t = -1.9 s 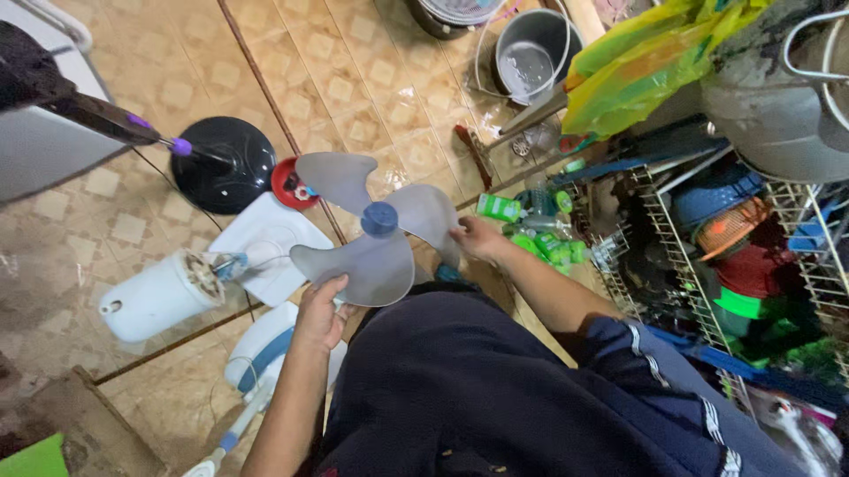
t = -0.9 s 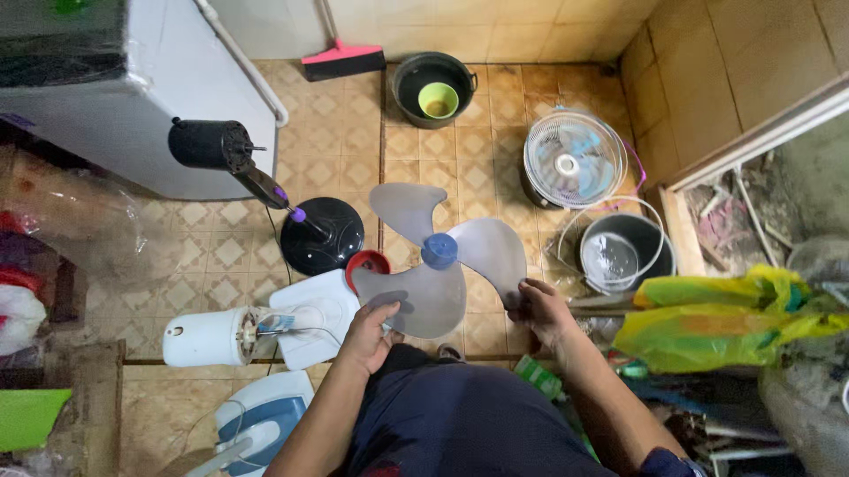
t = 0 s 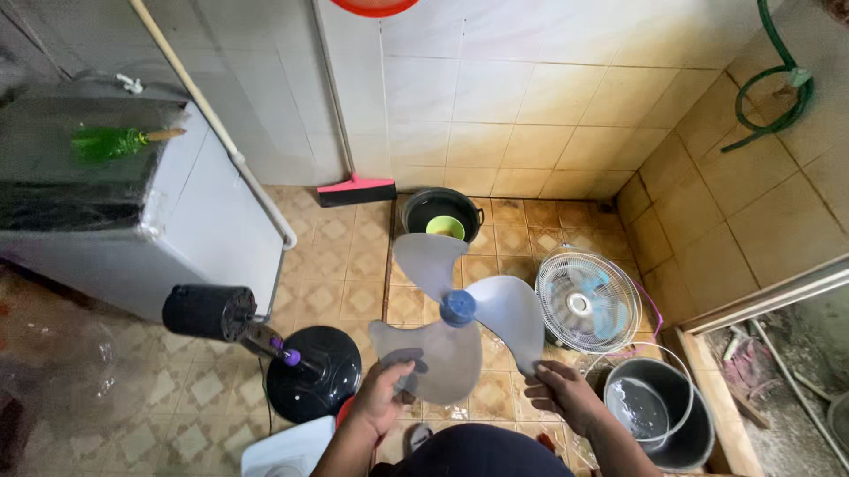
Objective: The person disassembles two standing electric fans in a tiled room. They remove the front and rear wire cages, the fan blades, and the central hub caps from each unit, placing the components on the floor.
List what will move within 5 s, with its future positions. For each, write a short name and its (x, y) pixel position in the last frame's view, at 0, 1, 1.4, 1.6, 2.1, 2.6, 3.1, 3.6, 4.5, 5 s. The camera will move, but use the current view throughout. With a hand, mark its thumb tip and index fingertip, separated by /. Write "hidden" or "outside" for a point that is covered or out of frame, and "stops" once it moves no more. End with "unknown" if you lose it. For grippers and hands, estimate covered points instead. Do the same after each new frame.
translucent three-blade fan propeller with blue hub: (458, 309) (457, 283) (475, 290) (463, 297) (428, 285) (437, 291) (395, 275) (364, 274) (351, 284) (351, 284)
small white blade hub cap: hidden (422, 363) (454, 364) (446, 367) (430, 352) (438, 386) (446, 415) (452, 441) (413, 405) (392, 386)
left hand: (408, 363)/(416, 352) (427, 337)/(427, 334) (456, 338)/(454, 334) (444, 341)/(444, 342) (428, 333)/(429, 332) (410, 377)/(416, 385) (438, 413)/(448, 421) (441, 427)/(454, 431) (404, 381)/(414, 380) (393, 393)/(393, 392)
right hand: (542, 368)/(532, 366) (531, 317)/(520, 321) (546, 311)/(536, 317) (533, 311)/(524, 321) (462, 320)/(457, 328) (462, 318)/(460, 323) (417, 295)/(418, 299) (384, 293)/(384, 296) (410, 362)/(397, 352) (398, 377)/(391, 380)

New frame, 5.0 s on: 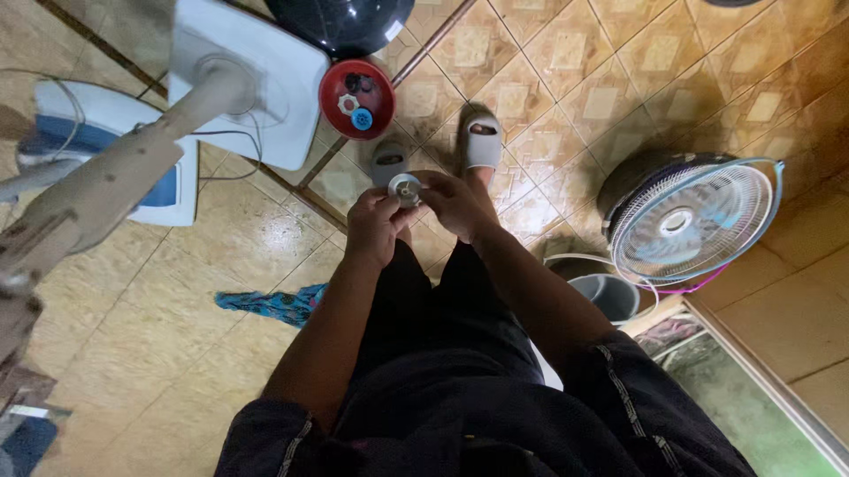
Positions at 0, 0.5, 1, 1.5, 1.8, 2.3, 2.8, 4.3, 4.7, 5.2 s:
small white blade hub cap: (405, 192) (361, 304) (320, 396) outside outside outside outside hidden hidden hidden
left hand: (399, 201)/(400, 192) (350, 314)/(358, 285) (308, 422)/(306, 392) outside/(144, 475) outside outside outside outside outside outside
right hand: (420, 196)/(410, 182) (377, 301)/(365, 290) (328, 386)/(333, 376) outside/(150, 476) outside outside outside outside outside outside

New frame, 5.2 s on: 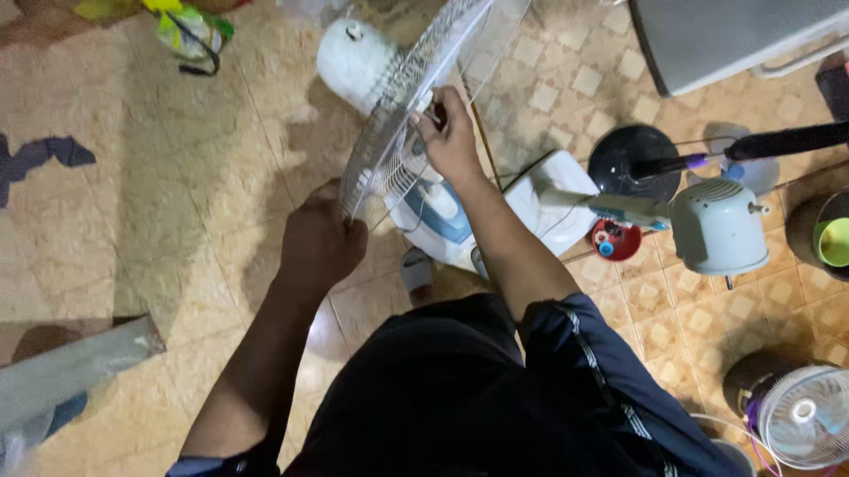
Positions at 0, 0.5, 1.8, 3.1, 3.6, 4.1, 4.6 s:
white wire rear fan cage: (422, 99) (425, 111) (425, 117) (456, 168) (478, 259) (543, 344) (633, 345)
white plastic cage lock nut: (424, 106) (420, 124) (421, 123) (538, 247) (539, 339) (569, 413) outside
left hand: (354, 221)/(351, 192) (355, 231)/(349, 199) (341, 217)/(342, 185) (320, 247)/(330, 224) (356, 277)/(373, 254) (496, 358)/(519, 339) (619, 387)/(622, 386)
right hand: (414, 118)/(427, 102) (422, 121)/(428, 116) (432, 139)/(429, 106) (526, 260)/(545, 228) (533, 351)/(536, 334) (563, 420)/(566, 411) outside

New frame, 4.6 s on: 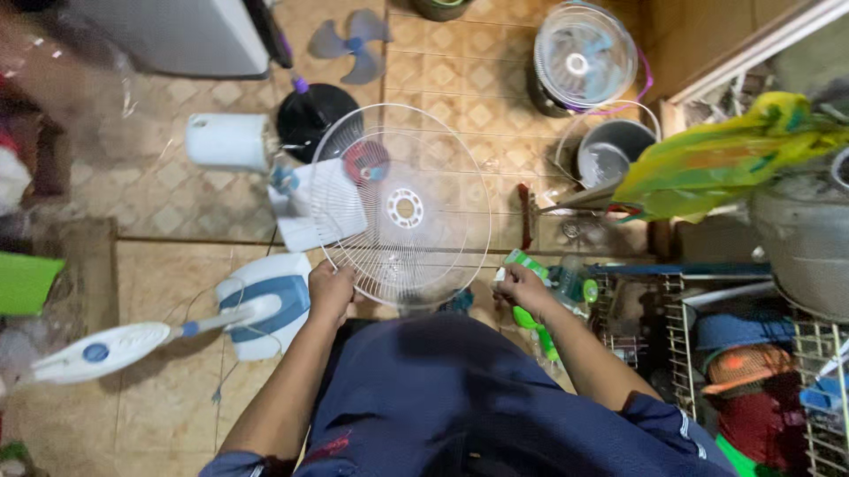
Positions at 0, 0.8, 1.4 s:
white wire rear fan cage: (403, 208) (420, 109) (410, 53)
white plastic cage lock nut: (501, 276) (546, 184) (540, 59)
left hand: (350, 269)/(354, 265) (402, 149)/(399, 151) (402, 87)/(399, 92)
right hand: (498, 285)/(498, 278) (540, 187)/(543, 185) (534, 61)/(534, 64)

